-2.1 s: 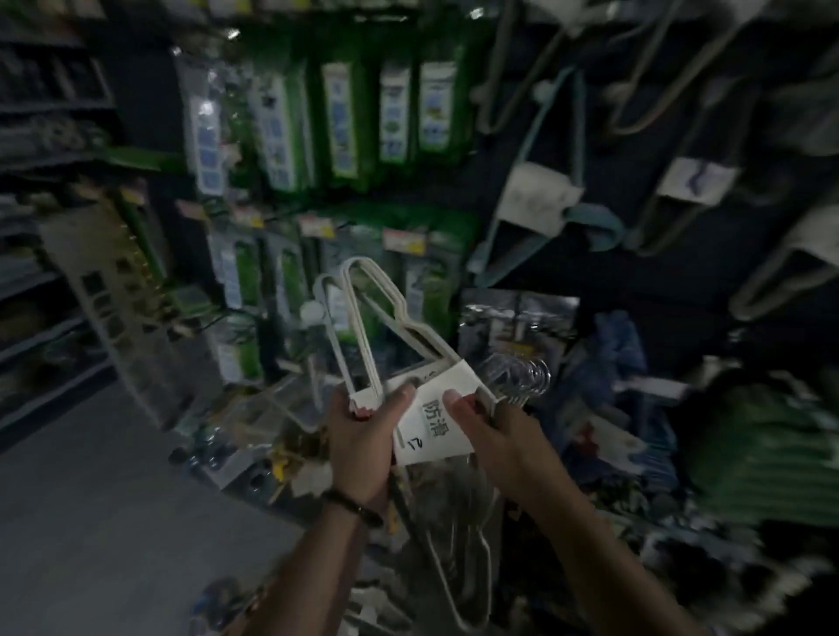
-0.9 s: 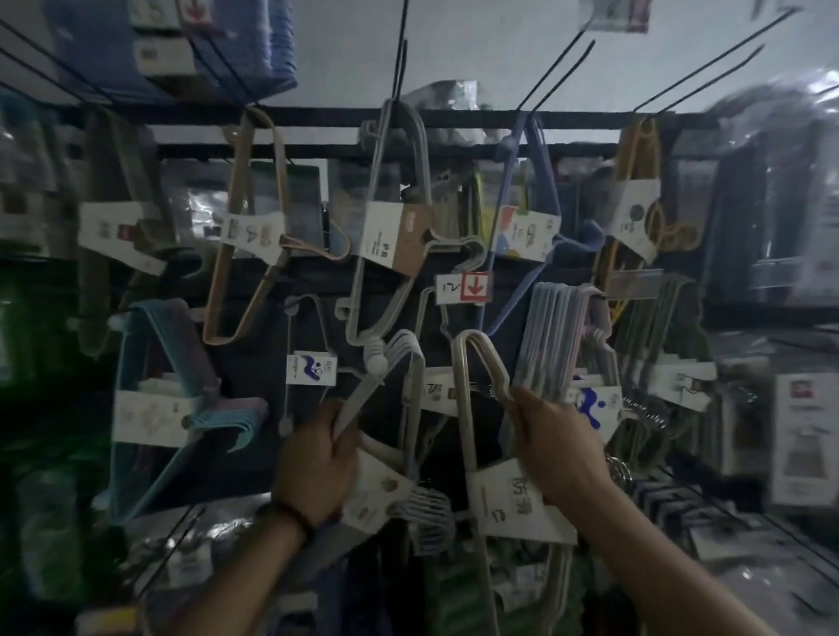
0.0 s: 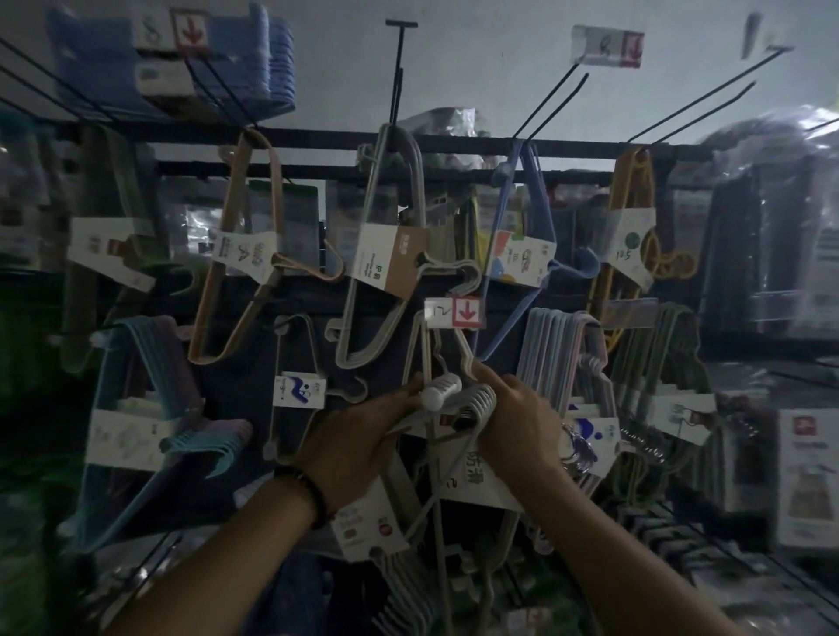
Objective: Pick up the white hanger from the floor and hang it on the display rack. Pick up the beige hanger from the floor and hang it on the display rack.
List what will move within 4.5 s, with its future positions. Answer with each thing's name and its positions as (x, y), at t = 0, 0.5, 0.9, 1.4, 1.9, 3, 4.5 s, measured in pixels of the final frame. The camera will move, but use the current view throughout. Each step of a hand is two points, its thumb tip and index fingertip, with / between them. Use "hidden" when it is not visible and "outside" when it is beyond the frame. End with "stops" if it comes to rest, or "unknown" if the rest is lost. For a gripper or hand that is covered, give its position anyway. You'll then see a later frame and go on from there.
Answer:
beige wire hanger pack: (475, 472) (477, 464) (445, 430) (415, 414) (438, 417) (438, 417) hidden
white hanger pack with red label: (374, 514) (385, 509) (349, 510) (288, 530) (98, 529) (97, 451) hidden
left hand: (401, 424)/(435, 381) (412, 413)/(450, 372) (356, 410)/(382, 386) (274, 426)/(294, 412) (77, 422)/(98, 394) (79, 432)/(80, 394) unknown
right hand: (476, 398)/(468, 356) (487, 398)/(479, 357) (456, 360)/(457, 376) (434, 382)/(440, 387) (90, 463)/(139, 382) (144, 410)/(174, 376) unknown

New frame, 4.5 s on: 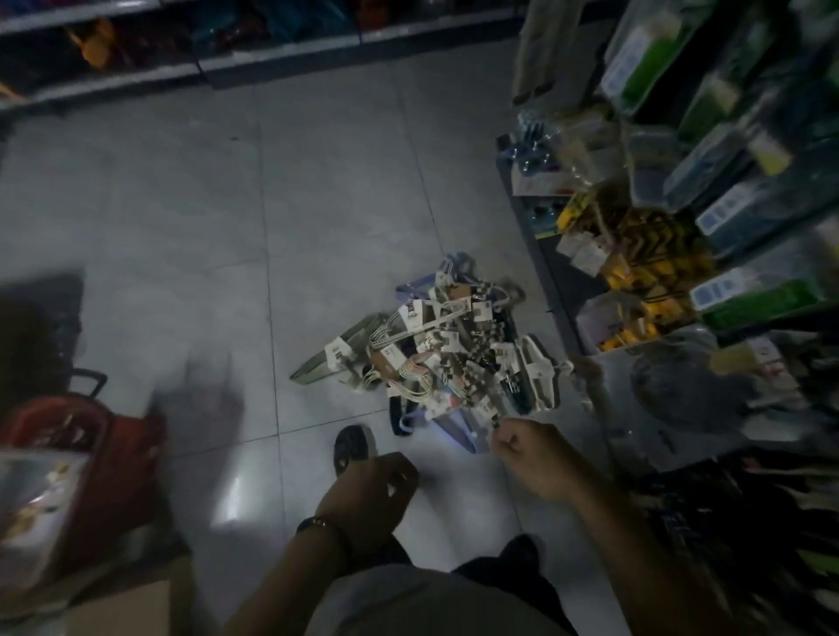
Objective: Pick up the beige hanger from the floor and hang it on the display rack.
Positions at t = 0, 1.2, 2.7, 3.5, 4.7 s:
beige wire hanger pack: (417, 316) (405, 311) (474, 364) (472, 361) (758, 148)
cream hanger pack with blue logo: (540, 371) (540, 371) (534, 364) (476, 379) (760, 122)
left hand: (410, 482)/(416, 476) (424, 377)/(418, 351) (459, 372)/(458, 374) (473, 390)/(467, 376) (739, 115)/(725, 187)
right hand: (496, 444)/(509, 457) (440, 331)/(445, 317) (537, 377)/(540, 374) (463, 398)/(461, 398) (738, 207)/(714, 224)

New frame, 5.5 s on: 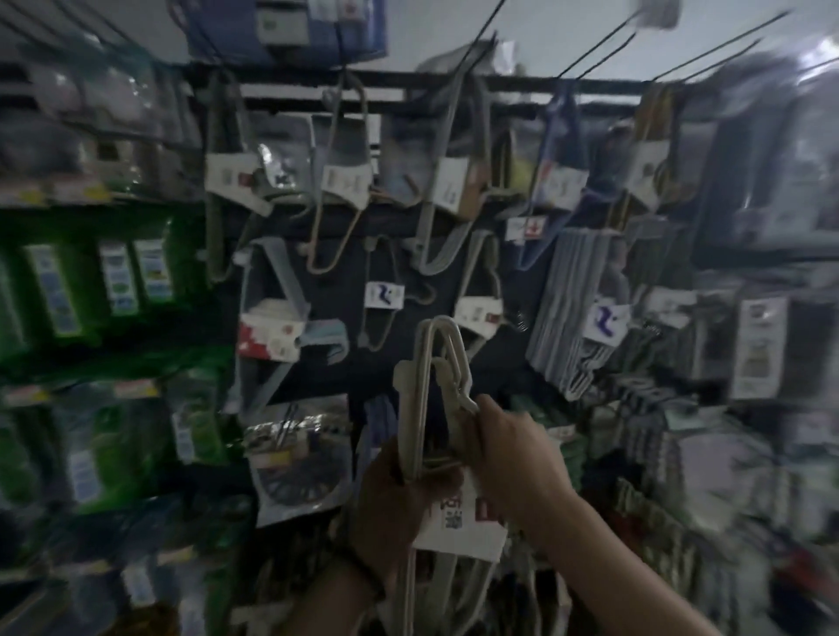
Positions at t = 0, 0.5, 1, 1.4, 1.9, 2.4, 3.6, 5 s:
beige wire hanger pack: (456, 511) (550, 421) (529, 357) (528, 338) (502, 324) (479, 313) (490, 314) hidden
cream hanger pack with blue logo: (426, 452) (439, 395) (453, 371) (471, 352) (456, 345) (422, 333) (388, 293) hidden
left hand: (461, 474)/(453, 455) (432, 343)/(443, 354) (491, 317)/(497, 307) (499, 301)/(508, 288) (468, 288)/(465, 304) (412, 282)/(415, 293) (396, 327)/(382, 286) outside
right hand: (463, 414)/(478, 428) (549, 338)/(558, 345) (525, 298)/(526, 293) (536, 277)/(542, 276) (512, 278)/(512, 278) (485, 267)/(495, 276) (406, 282)/(404, 276) outside

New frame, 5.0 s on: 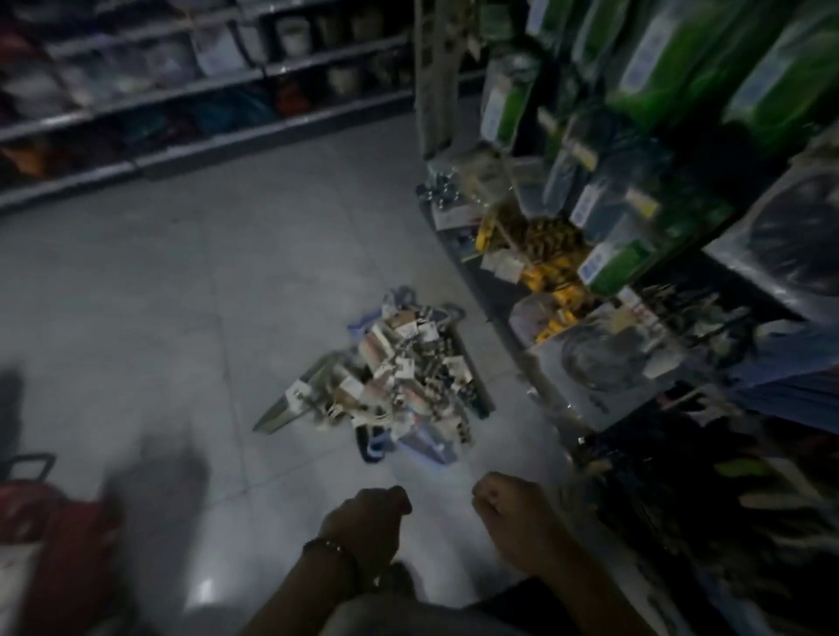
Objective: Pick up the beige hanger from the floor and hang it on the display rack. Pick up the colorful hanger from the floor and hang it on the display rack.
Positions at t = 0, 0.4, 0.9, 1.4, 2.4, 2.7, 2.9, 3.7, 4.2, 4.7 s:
cream hanger pack with blue logo: hidden hidden (383, 341) (383, 341) (385, 358) (387, 360) (389, 360) (390, 365) (396, 362) (398, 366)
metal clip hanger pack: hidden (404, 366) (404, 366) (403, 364) (415, 373) (416, 375) (420, 371) (450, 366) (456, 369) (456, 369)
left hand: (396, 509)/(408, 501) (355, 448)/(375, 444) (382, 400)/(378, 399) (382, 384)/(377, 378) (396, 361)/(395, 365) (400, 363)/(406, 368) (401, 359)/(406, 365) (385, 374)/(387, 373) (382, 371)/(365, 381) (385, 379)/(376, 384)
right hand: (474, 502)/(480, 514) (437, 408)/(440, 417) (409, 394)/(413, 397) (386, 371)/(405, 376) (404, 382)/(415, 369) (413, 384)/(413, 363) (414, 381)/(413, 359) (438, 372)/(449, 358) (397, 391)/(404, 376) (402, 393)/(403, 377)

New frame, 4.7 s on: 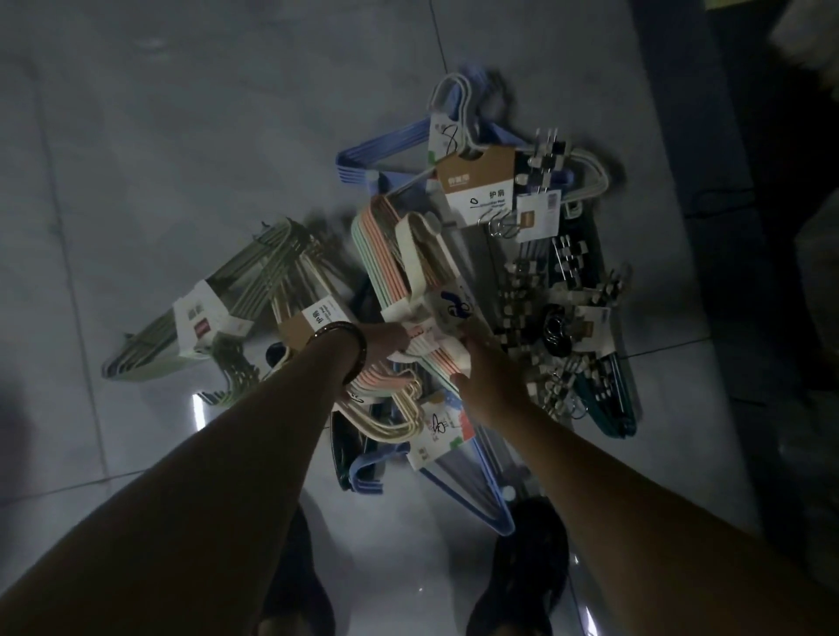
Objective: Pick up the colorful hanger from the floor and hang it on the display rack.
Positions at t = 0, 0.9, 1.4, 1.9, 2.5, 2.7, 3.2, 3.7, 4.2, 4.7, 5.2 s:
cream hanger pack with blue logo: (452, 304) (364, 377) (336, 374) (298, 352) (337, 385) (412, 431) hidden hidden hidden hidden hidden
pink and green hanger pack: (417, 328) (304, 421) (317, 443) (322, 408) (353, 471) outside hidden hidden hidden hidden hidden
metal clip hanger pack: hidden (479, 471) (445, 485) (497, 433) (475, 329) (475, 329) hidden hidden hidden hidden hidden
left hand: (416, 351)/(389, 341) (390, 394)/(364, 408) (344, 381)/(359, 392) (283, 356)/(350, 365) (364, 424)/(368, 407) (439, 507)/(428, 457) unknown
right hand: (451, 378)/(458, 334) (383, 428)/(392, 421) (432, 457)/(444, 473) (499, 414)/(490, 427) (532, 400)/(528, 417) (549, 448)/(584, 413) unknown

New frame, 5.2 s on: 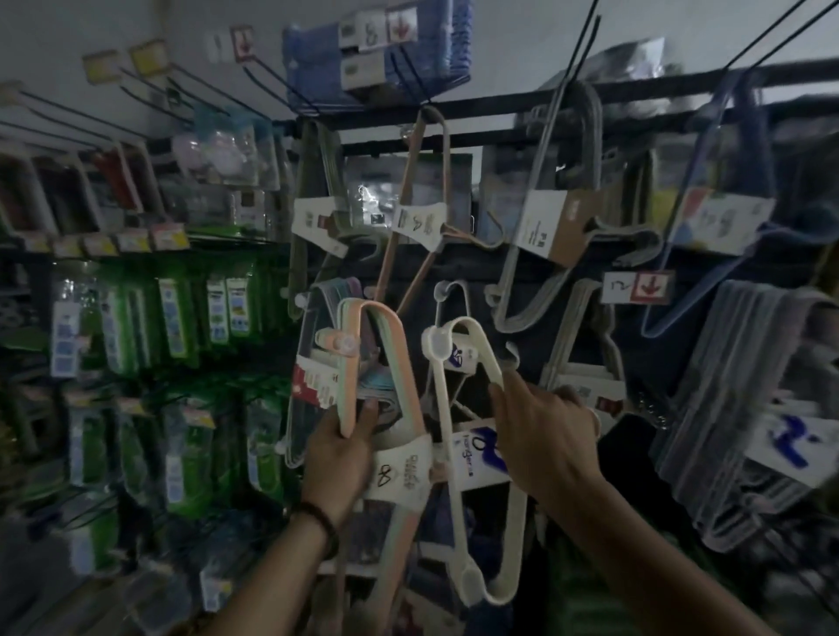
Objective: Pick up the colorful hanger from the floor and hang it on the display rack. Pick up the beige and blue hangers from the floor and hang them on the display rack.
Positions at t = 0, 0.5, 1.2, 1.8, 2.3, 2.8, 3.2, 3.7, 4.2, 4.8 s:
cream hanger pack with blue logo: (480, 452) (461, 375) (444, 354) (450, 353) (450, 353) (450, 353) (450, 353) (450, 353) (450, 353) hidden
pink and green hanger pack: (391, 472) (305, 424) (322, 383) (379, 254) (385, 195) (389, 196) (407, 217) (415, 218) (367, 222) hidden
left hand: (373, 399)/(377, 410) (303, 349)/(318, 349) (319, 318)/(335, 353) (360, 188)/(384, 220) (365, 125)/(385, 177) (379, 120)/(390, 165) (406, 233)/(401, 184) (412, 242)/(404, 192) (219, 434)/(212, 449) outside
right hand: (493, 393)/(502, 402) (476, 338)/(480, 336) (459, 330)/(465, 342) (385, 187)/(398, 168) (402, 135)/(408, 135) (415, 122)/(417, 110) (427, 177)/(439, 157) (422, 186)/(438, 181) (248, 354)/(263, 372) outside

